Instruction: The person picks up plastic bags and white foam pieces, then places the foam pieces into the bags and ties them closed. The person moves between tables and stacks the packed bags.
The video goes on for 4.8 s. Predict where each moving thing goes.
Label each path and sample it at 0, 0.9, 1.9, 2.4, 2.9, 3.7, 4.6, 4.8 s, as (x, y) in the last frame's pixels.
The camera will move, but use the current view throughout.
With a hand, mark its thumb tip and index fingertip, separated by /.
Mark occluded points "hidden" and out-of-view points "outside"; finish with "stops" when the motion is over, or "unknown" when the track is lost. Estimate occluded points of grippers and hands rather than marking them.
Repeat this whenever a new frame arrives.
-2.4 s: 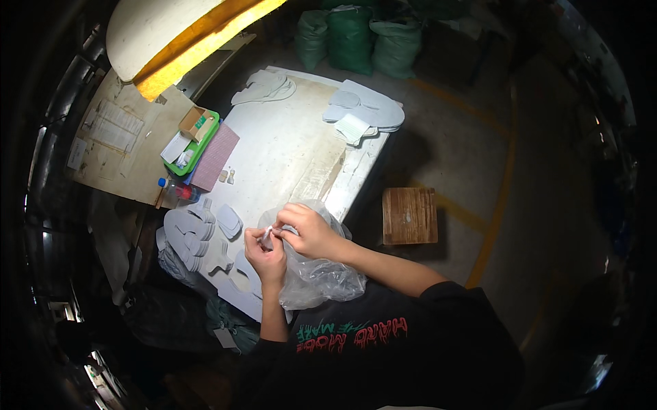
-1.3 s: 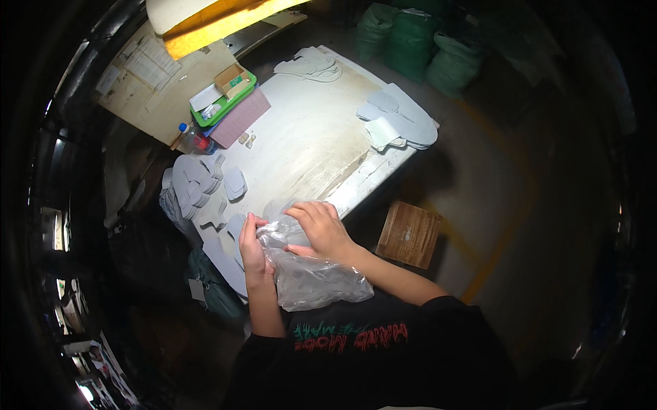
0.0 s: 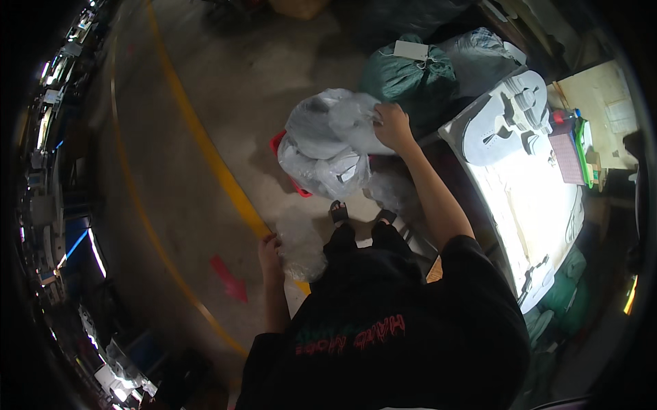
small clear plastic bag: (300, 246) (326, 245) (295, 283) (192, 228) (102, 205) (73, 143) (78, 98) (75, 94)
large clear plastic bag: (390, 191) (390, 191) (370, 192) (209, 180) (122, 191) (89, 126) (93, 85) (90, 79)
left hand: (275, 237)/(276, 231) (351, 236)/(343, 229) (278, 278)/(278, 273) (179, 229)/(176, 231) (104, 234)/(103, 238) (69, 157)/(73, 156) (72, 102)/(72, 97) (69, 100)/(67, 98)
right hand: (377, 124)/(376, 114) (390, 200)/(389, 195) (347, 194)/(356, 194) (187, 211)/(188, 203) (101, 177)/(106, 178) (78, 117)/(79, 116) (85, 89)/(87, 88) (82, 87)/(83, 83)

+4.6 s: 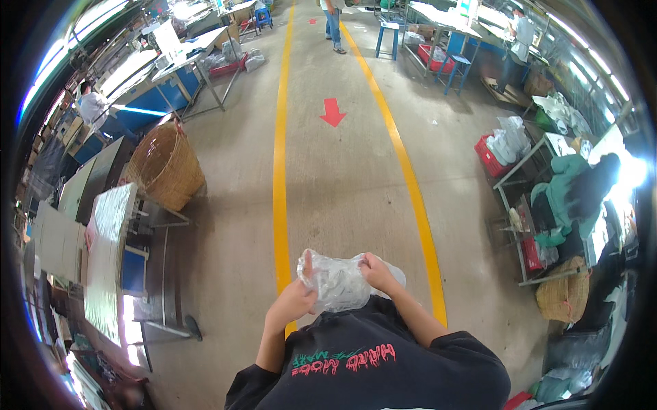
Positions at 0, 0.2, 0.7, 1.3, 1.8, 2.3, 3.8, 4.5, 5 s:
small clear plastic bag: (334, 281) (295, 218) (239, 141) (206, 85) (191, 70) (208, 43) (198, 40) (195, 42) (192, 44)
large clear plastic bag: (388, 279) (363, 222) (298, 134) (242, 85) (214, 68) (228, 45) (194, 38) stops
stack of small white foam pieces: hidden hidden hidden (172, 51) (172, 51) (172, 51) (173, 49) (176, 49) (189, 37)
left hand: (317, 289)/(309, 253) (272, 226)/(254, 194) (210, 144)/(206, 132) (190, 91)/(183, 81) (177, 75)/(178, 73) (196, 44)/(197, 41) (200, 41)/(200, 40) (195, 44)/(194, 45) (194, 45)/(186, 46)
right hand: (359, 265)/(360, 260) (324, 214)/(329, 201) (266, 132)/(269, 130) (230, 78)/(228, 78) (212, 59)/(212, 60) (228, 36)/(228, 37) (178, 53)/(173, 48) (181, 50)/(176, 46) (195, 39)/(189, 34)

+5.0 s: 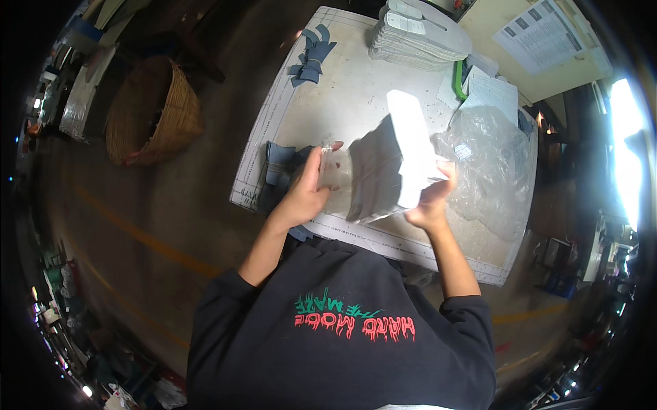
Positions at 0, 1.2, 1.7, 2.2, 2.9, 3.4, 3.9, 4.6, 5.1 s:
small clear plastic bag: (337, 179) (359, 173) (355, 172) (366, 188) (372, 205) (378, 213) (378, 216) (365, 222) (361, 196)
stack of small white foam pieces: (390, 164) (367, 177) (343, 176) (349, 195) (372, 212) (376, 217) (375, 223) (363, 228) (357, 200)
left hand: (324, 191)/(338, 143) (334, 216)/(344, 197) (333, 211)/(330, 181) (336, 195)/(326, 171) (380, 225)/(377, 189) (366, 200)/(367, 192) (388, 239)/(399, 207) (371, 184)/(377, 192) (338, 131)/(338, 144)
right hand: (398, 192)/(437, 163) (370, 200)/(398, 154) (383, 175)/(389, 172) (413, 189)/(415, 178) (408, 243)/(417, 217) (400, 191)/(385, 190) (392, 194)/(368, 203) (384, 205)/(395, 206) (376, 237)/(381, 236)

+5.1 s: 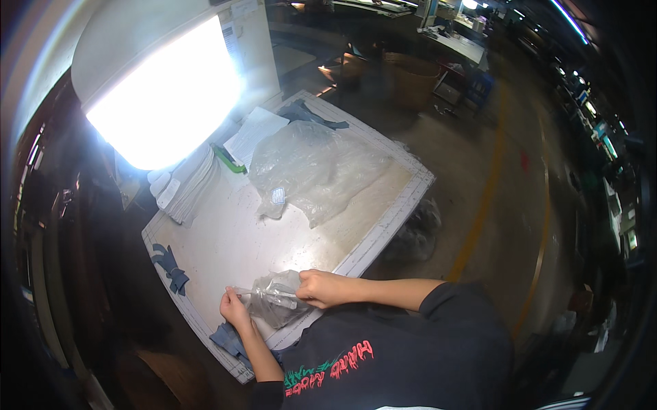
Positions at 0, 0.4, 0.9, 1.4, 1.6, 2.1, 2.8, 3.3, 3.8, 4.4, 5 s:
small clear plastic bag: (277, 297) (299, 302) (326, 268) (345, 264) (347, 267) (343, 261) (344, 263) (337, 269) (360, 245) (386, 175) (386, 173)
large clear plastic bag: (313, 171) (313, 171) (313, 171) (313, 171) (313, 171) (313, 171) (313, 171) (313, 171) (313, 171) (290, 212) (255, 273)
stack of small white foam pieces: (277, 302) (301, 306) hidden hidden hidden hidden hidden hidden (359, 251) (384, 179) (385, 176)
left hand: (226, 287)/(237, 292) (301, 300)/(297, 290) (326, 253)/(322, 252) (347, 237)/(330, 219) (357, 248)/(347, 220) (341, 242)/(336, 238) (333, 243)/(328, 238) (326, 237)/(328, 244) (323, 217)/(315, 207) (283, 242)/(290, 243) (265, 323)/(256, 304)
right hand: (310, 303)/(310, 300) (300, 285)/(297, 281) (328, 255)/(321, 249) (337, 250)/(338, 250) (338, 254)/(342, 249) (345, 232)/(342, 232) (354, 241)/(349, 234) (352, 248)/(350, 241) (378, 218)/(376, 214) (393, 153)/(391, 145) (302, 227)/(294, 222)

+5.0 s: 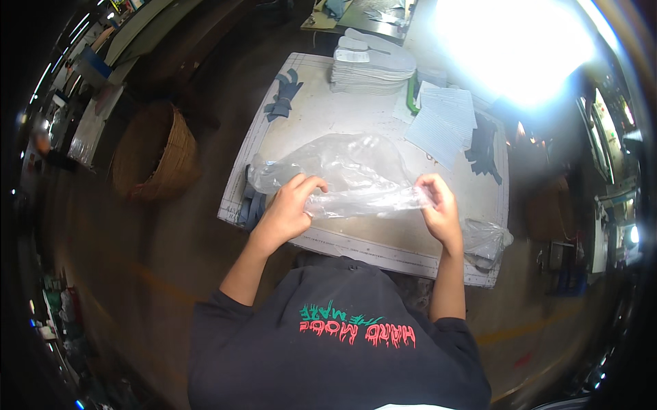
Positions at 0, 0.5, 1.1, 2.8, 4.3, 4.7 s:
large clear plastic bag: (344, 176) (335, 209) (348, 222) (355, 189) (358, 202) (358, 202)
left hand: (305, 210)/(319, 193) (293, 233)/(298, 212) (298, 217)/(304, 196) (319, 196)/(336, 177) (331, 42)/(338, 47) (347, 42)/(355, 50)
right hand: (415, 197)/(416, 187) (413, 201)/(412, 196) (425, 209)/(425, 202) (382, 210)/(380, 191) (367, 71)/(371, 94) (372, 72)/(373, 93)

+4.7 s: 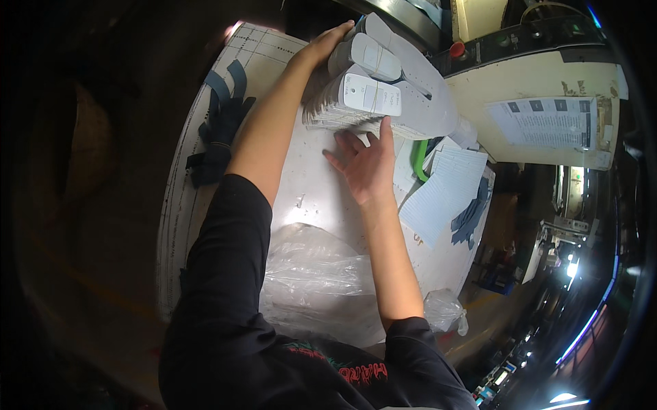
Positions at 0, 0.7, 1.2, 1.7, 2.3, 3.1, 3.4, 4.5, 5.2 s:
large clear plastic bag: (318, 282) (318, 282) (318, 282) (318, 282) (318, 282) (322, 308) (321, 318) (329, 279) (363, 309)
stack of large U-shaped white foam pieces: (380, 84) (374, 149) (393, 215) (389, 387) (347, 300) (362, 317) (362, 324) stops
left hand: (348, 21)/(352, 33) (327, 139)/(322, 151) (319, 196)/(348, 178) (346, 400)/(296, 372) (310, 314)/(319, 287) (352, 316)/(335, 303) (321, 344)/(322, 334) (254, 286)/(252, 261) (301, 348)/(336, 317)
right hand: (391, 121)/(368, 128) (414, 175)/(389, 170) (459, 230)/(432, 203) (492, 336)/(458, 305) (406, 260)/(377, 251) (385, 328)/(380, 328) (394, 332)/(392, 329) (428, 253)/(428, 257) (435, 297)/(425, 293)

